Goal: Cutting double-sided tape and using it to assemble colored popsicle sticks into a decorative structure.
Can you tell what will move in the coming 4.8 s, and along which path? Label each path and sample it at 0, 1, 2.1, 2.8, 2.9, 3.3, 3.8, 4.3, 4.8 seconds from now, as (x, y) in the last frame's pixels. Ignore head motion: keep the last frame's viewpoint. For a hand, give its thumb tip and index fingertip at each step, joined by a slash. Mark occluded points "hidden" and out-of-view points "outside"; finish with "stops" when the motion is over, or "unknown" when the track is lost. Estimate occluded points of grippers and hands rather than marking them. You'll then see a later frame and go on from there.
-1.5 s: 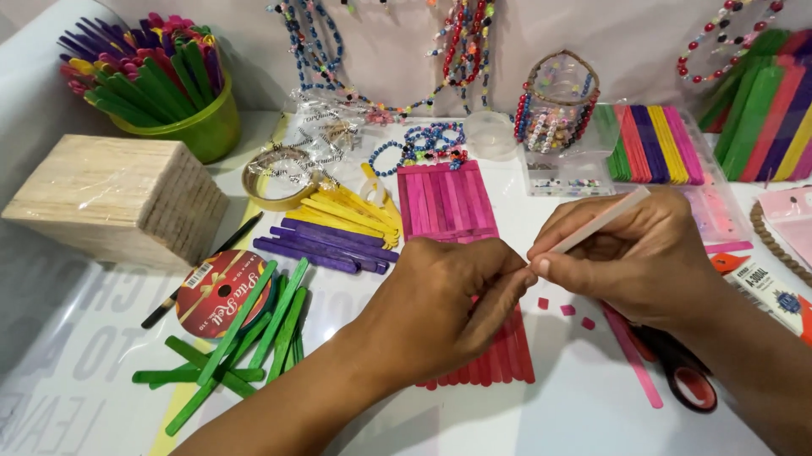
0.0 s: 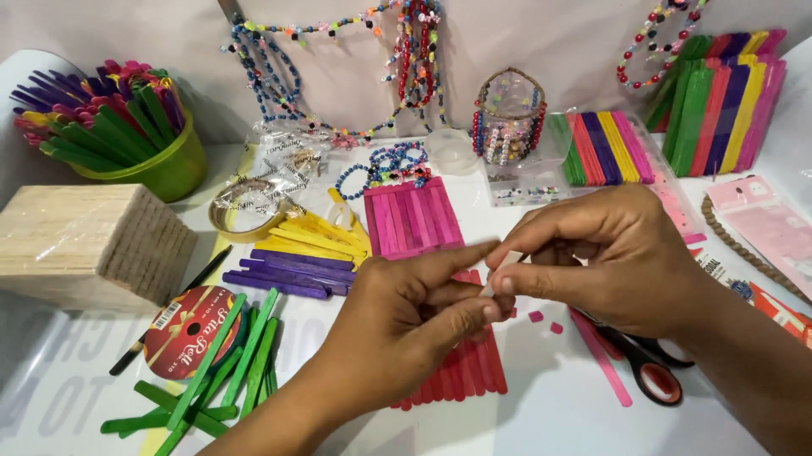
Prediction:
red popsicle stick with double-sided tape: (497, 279) (456, 283) (456, 280) (462, 284) (460, 285) (485, 324) (497, 304) (487, 307) (490, 304)
left hand: (491, 309)/(496, 245) (479, 281)/(486, 266) (476, 278)/(485, 256) (482, 282)/(485, 260) (482, 283)/(486, 259) (507, 340)/(517, 320) (504, 322)/(509, 299) stops
right hand: (496, 283)/(491, 267) (501, 262)/(493, 267) (515, 257)/(489, 248) (499, 262)/(492, 255) (500, 256)/(492, 250) (498, 281)/(503, 267) (505, 303)/(488, 274) (497, 302)/(491, 281) (486, 305)/(483, 281)

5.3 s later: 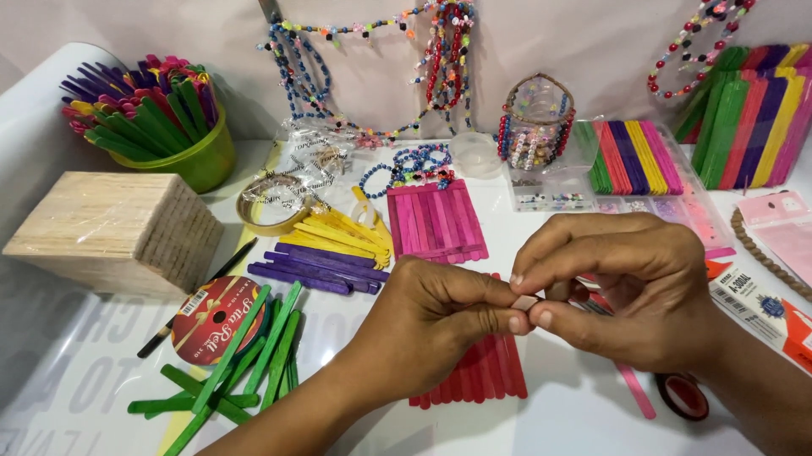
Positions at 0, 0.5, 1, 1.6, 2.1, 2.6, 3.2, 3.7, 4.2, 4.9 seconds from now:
red popsicle stick with double-sided tape: (518, 308) (522, 309) (516, 305) (519, 300) (513, 300) (514, 296) (515, 306) (520, 312) (523, 321) (524, 325)
left hand: (528, 321)/(538, 307) (530, 325)/(539, 301) (534, 315)/(543, 309) (524, 310)/(537, 296) (529, 307)/(541, 287) (532, 310)/(541, 300) (531, 312)/(540, 303) (542, 330)/(541, 303) (546, 338)/(551, 313) (545, 331)/(552, 314)
right hand: (527, 313)/(521, 290) (537, 308)/(521, 295) (542, 298)/(525, 292) (521, 318)/(518, 284) (529, 302)/(517, 281) (526, 290)/(515, 277) (528, 273)/(513, 252) (543, 265)/(548, 258) (547, 279)/(557, 265) (543, 283)/(563, 274)

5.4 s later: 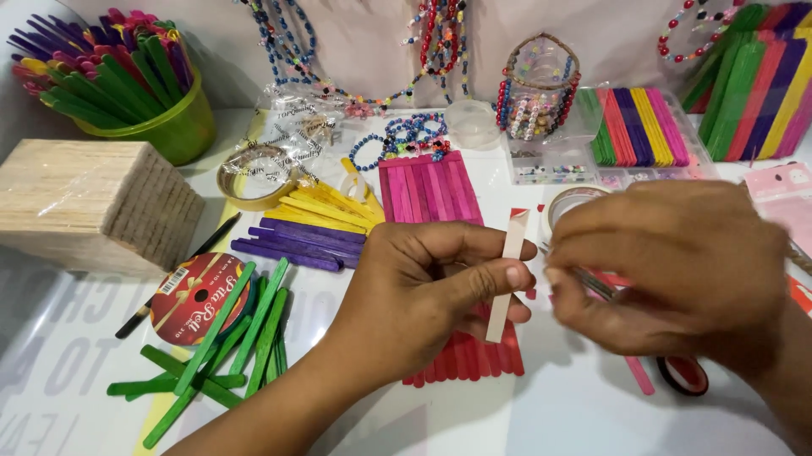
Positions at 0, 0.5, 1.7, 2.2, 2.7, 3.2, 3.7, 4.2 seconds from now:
red popsicle stick with double-sided tape: (507, 275) (511, 282) (493, 288) (494, 289) (498, 276) (526, 264) (523, 272) (523, 290)
left hand: (524, 276)/(532, 259) (530, 284)/(536, 277) (518, 287)/(528, 298) (513, 291)/(516, 302) (519, 270)/(518, 284) (523, 279)/(543, 253) (525, 278)/(543, 257) (526, 287)/(553, 278)
right hand: (548, 262)/(552, 260) (542, 232)/(544, 235) (573, 238)/(554, 239) (529, 271)/(543, 281) (564, 237)/(540, 244) (541, 244)/(542, 236) (540, 249)/(541, 241) (539, 250)/(542, 243)

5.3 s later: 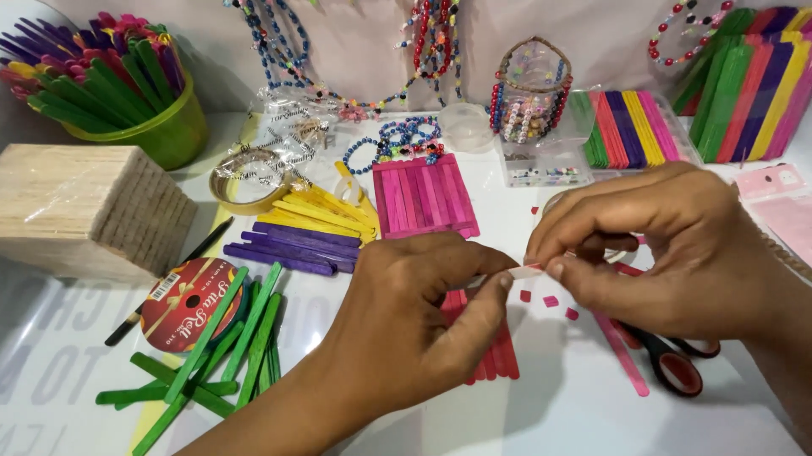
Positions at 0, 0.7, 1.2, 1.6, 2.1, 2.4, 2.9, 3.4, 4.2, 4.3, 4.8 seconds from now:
red popsicle stick with double-sided tape: (497, 280) (480, 290) (485, 299) (488, 294) (485, 293) (490, 299) (490, 292) (488, 297) (515, 287) (517, 287) (511, 265)
left hand: (506, 281)/(514, 279) (498, 291)/(492, 310) (499, 296)/(465, 326) (503, 293)/(515, 300) (499, 295)/(502, 308) (504, 298)/(471, 335) (503, 292)/(512, 301) (504, 299)/(512, 308) (525, 290)/(539, 278) (533, 302)/(540, 268) (518, 285)/(517, 254)
right hand: (543, 260)/(539, 271) (522, 272)/(521, 284) (522, 283)/(520, 276) (536, 266)/(526, 284) (531, 273)/(518, 287) (533, 284)/(531, 292) (531, 263)/(531, 284) (522, 279)/(530, 299) (523, 253)/(531, 244) (520, 250)/(530, 246) (510, 264)/(520, 256)

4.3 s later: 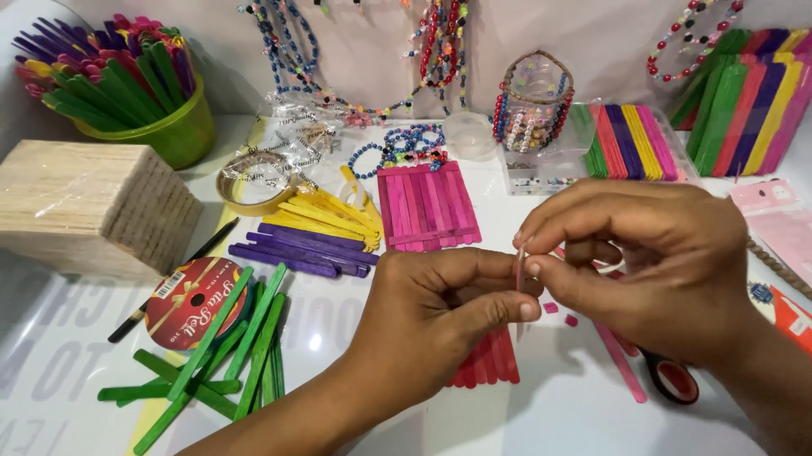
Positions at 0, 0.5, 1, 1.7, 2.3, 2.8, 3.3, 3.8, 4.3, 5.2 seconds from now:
red popsicle stick with double-sided tape: (519, 291) (514, 269) (517, 270) (509, 271) (513, 277) (514, 283) (502, 266) (492, 258) (472, 232) (424, 187)
white tape backing strip: hidden hidden hidden hidden hidden (529, 279) (524, 262) (519, 256) (512, 252) (564, 280)
left hand: (535, 306)/(541, 274) (520, 289)/(519, 259) (516, 283)/(512, 264) (504, 279)/(502, 265) (511, 285)/(509, 273) (512, 289)/(518, 273) (506, 286)/(496, 261) (498, 265)/(500, 240) (475, 238)/(472, 223) (413, 184)/(420, 160)
right hand: (523, 255)/(532, 251) (513, 269)/(523, 261) (511, 284)/(525, 271) (503, 280)/(512, 268) (520, 277)/(524, 279) (527, 278)/(532, 290) (533, 269)/(537, 278) (548, 245)/(564, 214) (547, 264)/(538, 252) (568, 264)/(562, 260)

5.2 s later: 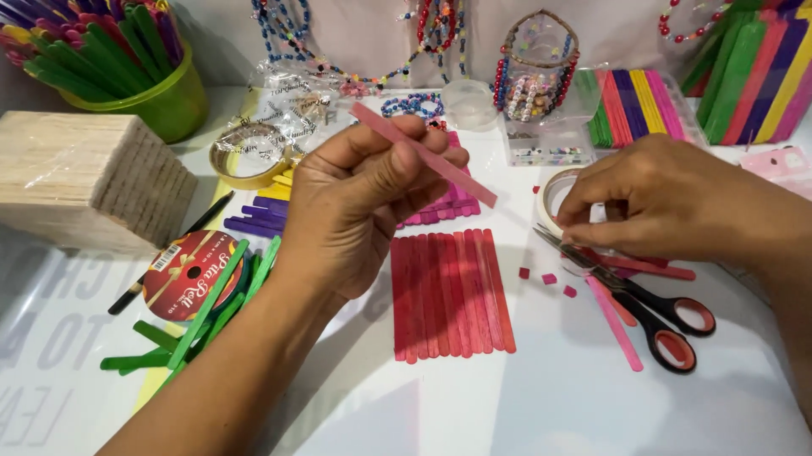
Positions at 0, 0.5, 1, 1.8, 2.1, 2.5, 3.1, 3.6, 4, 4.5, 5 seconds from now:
red popsicle stick with double-sided tape: (424, 155) (462, 185) (469, 183) (490, 168) (480, 166) (480, 167) (461, 204) (450, 226) (451, 229) (446, 232) (444, 231)
left hand: (412, 151)/(420, 126) (450, 186)/(455, 154) (451, 186)/(455, 154) (432, 171)/(439, 150) (430, 172)/(428, 158) (426, 170)/(427, 155) (417, 213)/(424, 203) (398, 227)/(411, 211) (403, 231)/(409, 231) (394, 233)/(407, 233) (390, 228)/(408, 211)
right hand: (573, 236)/(567, 233) (537, 273)/(558, 234) (555, 272)/(573, 270) (560, 173)/(559, 174) (537, 156)/(554, 157) (537, 163)/(558, 162) (508, 213)/(519, 202) (499, 231)/(503, 228) (496, 226)/(496, 220) (493, 230)/(491, 228) (494, 226)/(486, 220)

